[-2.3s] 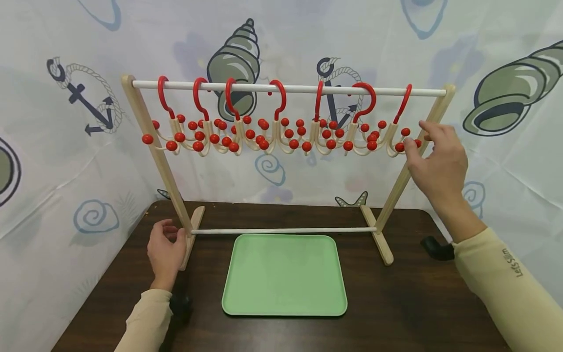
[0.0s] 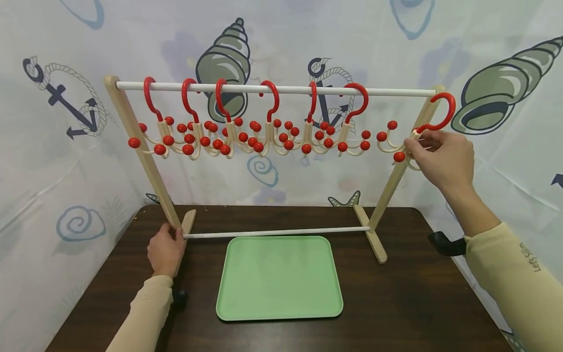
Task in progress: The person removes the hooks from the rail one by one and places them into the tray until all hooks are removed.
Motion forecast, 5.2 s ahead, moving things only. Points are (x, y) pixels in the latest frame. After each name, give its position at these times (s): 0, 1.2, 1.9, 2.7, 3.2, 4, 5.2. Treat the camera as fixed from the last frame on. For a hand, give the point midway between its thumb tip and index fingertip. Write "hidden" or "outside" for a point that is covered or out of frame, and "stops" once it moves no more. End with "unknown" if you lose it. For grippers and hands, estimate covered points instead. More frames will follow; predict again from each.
red and cream multi-prong hook: (415, 136) (323, 244) stops
right hand: (404, 138) (314, 245) (311, 245) (336, 223) (365, 158) (345, 124) (342, 129)

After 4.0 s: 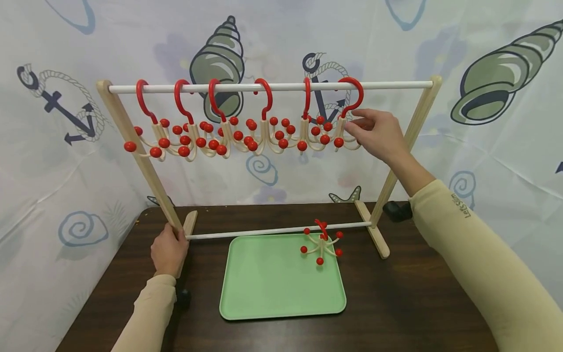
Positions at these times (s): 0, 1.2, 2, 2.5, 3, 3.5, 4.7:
red and cream multi-prong hook: (340, 125) (347, 124) (368, 130) (372, 213) (345, 264) (334, 264) (329, 260)
right hand: (341, 119) (338, 125) (358, 132) (362, 216) (338, 264) (326, 265) (322, 255)

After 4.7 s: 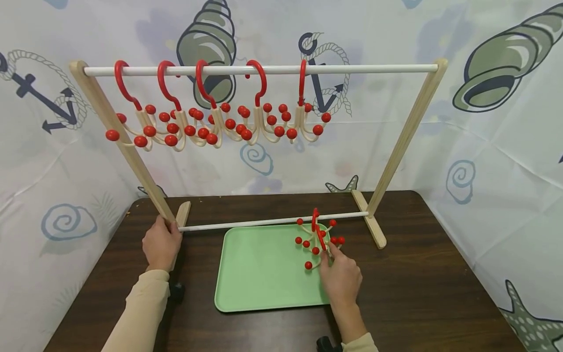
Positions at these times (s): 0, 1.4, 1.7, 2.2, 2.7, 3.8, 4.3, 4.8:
red and cream multi-prong hook: (299, 113) (299, 113) (299, 113) (297, 113) (299, 111) (359, 100) (369, 195) (340, 273)
right hand: (318, 248) (336, 155) (309, 111) (292, 110) (290, 108) (348, 98) (358, 196) (329, 275)

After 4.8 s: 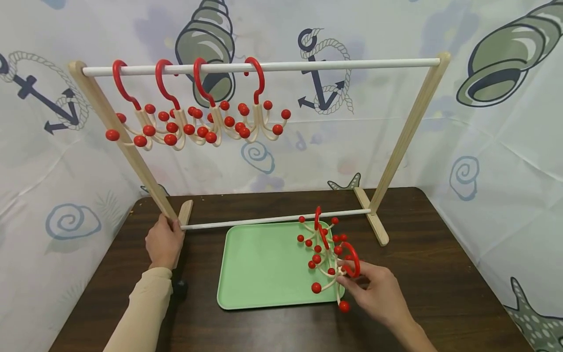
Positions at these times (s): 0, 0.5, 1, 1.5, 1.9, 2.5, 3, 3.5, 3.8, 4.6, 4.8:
red and cream multi-prong hook: (340, 271) (323, 283) (321, 278) stops
right hand: (330, 273) (311, 284) (311, 277) (312, 279) (312, 274) (326, 266) (323, 208) (279, 129) (256, 114) (249, 108) (251, 105)

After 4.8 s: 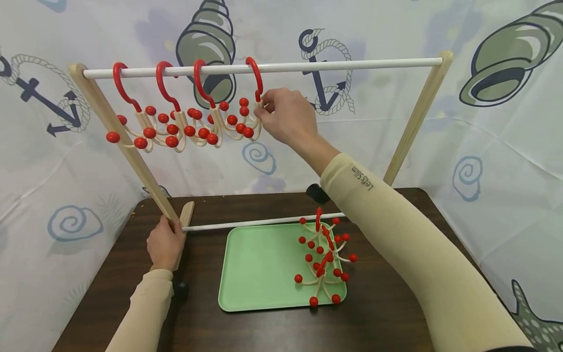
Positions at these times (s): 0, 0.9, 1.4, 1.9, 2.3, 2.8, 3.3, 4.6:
red and cream multi-prong hook: (259, 110) (304, 123) (285, 200) (280, 222) (280, 228) (285, 232) (290, 234) (289, 235)
right hand: (252, 106) (294, 122) (274, 198) (269, 219) (273, 226) (276, 230) (281, 230) (262, 148)

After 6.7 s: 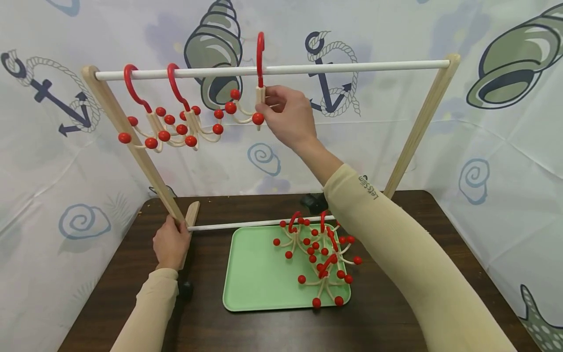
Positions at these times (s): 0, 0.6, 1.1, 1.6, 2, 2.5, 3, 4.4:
red and cream multi-prong hook: (260, 97) (281, 187) (281, 250) (283, 263) (291, 260) stops
right hand: (252, 99) (269, 191) (268, 248) (276, 256) (281, 255) (281, 258) (278, 261) (283, 253)

